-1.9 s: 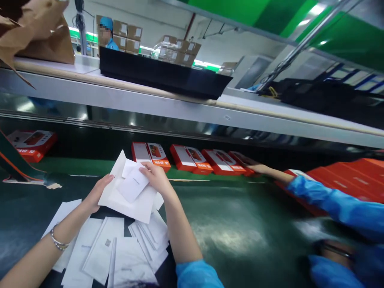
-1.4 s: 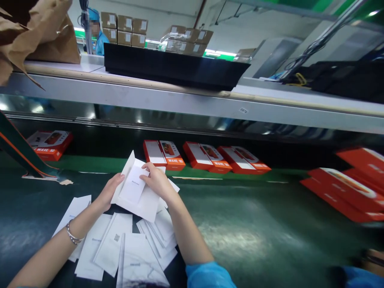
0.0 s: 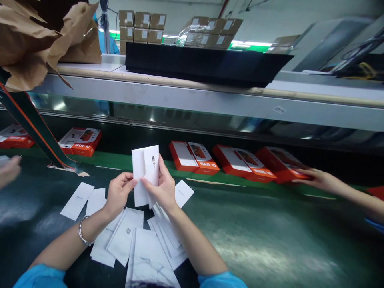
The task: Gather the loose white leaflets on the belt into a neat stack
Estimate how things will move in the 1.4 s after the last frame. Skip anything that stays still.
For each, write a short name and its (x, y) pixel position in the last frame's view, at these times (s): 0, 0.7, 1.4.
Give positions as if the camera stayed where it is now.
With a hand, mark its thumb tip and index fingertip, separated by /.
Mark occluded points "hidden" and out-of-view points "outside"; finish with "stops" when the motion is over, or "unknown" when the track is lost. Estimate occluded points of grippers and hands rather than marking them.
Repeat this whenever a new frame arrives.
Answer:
white paper sleeve: (146, 175) (145, 170) (85, 140)
left hand: (137, 179)/(136, 179) (135, 174)/(134, 172) (89, 146)/(90, 145)
right hand: (142, 178)/(159, 155) (149, 174)/(160, 154) (198, 166)/(213, 150)

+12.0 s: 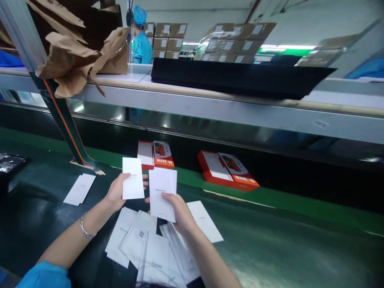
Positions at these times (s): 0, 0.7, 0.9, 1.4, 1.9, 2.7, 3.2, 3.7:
stack of white leaflets: (133, 178) (138, 185) (138, 182) (133, 181) (127, 179) (134, 185) (113, 175) (84, 189)
left hand: (132, 174)/(142, 175) (143, 182)/(148, 181) (147, 189)/(150, 183) unknown
right hand: (159, 191)/(151, 190) (162, 195)/(158, 186) (159, 197)/(157, 184) unknown

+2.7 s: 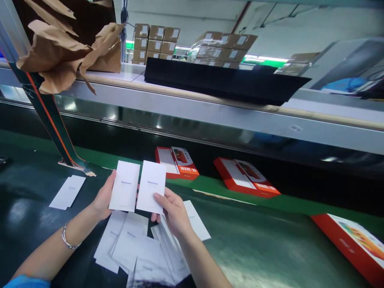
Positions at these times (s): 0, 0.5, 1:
stack of white leaflets: (125, 186) (104, 176) (72, 191)
left hand: (116, 170)/(137, 181) (107, 177)/(108, 176) (75, 189)/(66, 184)
right hand: (155, 193)/(150, 192) (138, 205)/(141, 205) (130, 228)/(135, 216)

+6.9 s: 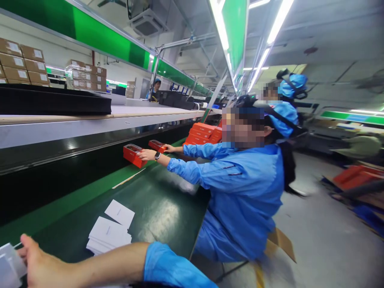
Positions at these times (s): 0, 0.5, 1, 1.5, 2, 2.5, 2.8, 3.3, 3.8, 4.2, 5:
stack of white leaflets: hidden (10, 261) (18, 255) (21, 259) outside outside stops
bunch of white leaflets: hidden hidden hidden hidden outside outside outside (36, 243) (35, 244) outside outside
white leaflet: hidden hidden hidden hidden hidden outside (53, 256) (79, 183) (40, 240) hidden hidden
white leaflet: hidden hidden hidden hidden hidden hidden hidden outside outside outside (12, 282)

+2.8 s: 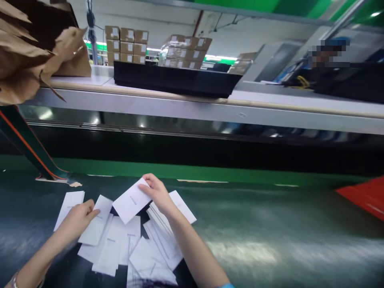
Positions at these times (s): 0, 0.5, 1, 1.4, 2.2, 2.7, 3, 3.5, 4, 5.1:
bunch of white leaflets: (96, 220) (126, 185) (125, 185) (93, 173) (110, 197) (89, 177) (86, 177) (105, 190) (94, 182) (83, 177)
white leaflet: (132, 200) (160, 160) (128, 184) hidden hidden hidden hidden hidden hidden hidden
white leaflet: hidden (95, 233) (95, 233) (95, 233) (113, 197) hidden hidden hidden hidden hidden
white leaflet: hidden hidden hidden hidden (103, 244) (103, 244) (107, 233) (107, 204) (90, 184) hidden
left hand: (99, 208)/(90, 213) (119, 181)/(120, 175) (120, 182)/(121, 177) (93, 170)/(97, 167) (109, 176)/(125, 183) (93, 173)/(102, 173) (90, 172)/(99, 173) (109, 182)/(118, 188) (96, 177)/(107, 177) (83, 169)/(95, 173)
right hand: (138, 184)/(142, 180) (166, 170)/(169, 164) (135, 191)/(138, 182) (118, 195)/(122, 191) (122, 183)/(124, 180) (110, 225)/(114, 199) (117, 210)/(117, 202) (120, 188)/(123, 183) (119, 195)/(117, 186) (116, 230)/(112, 214)

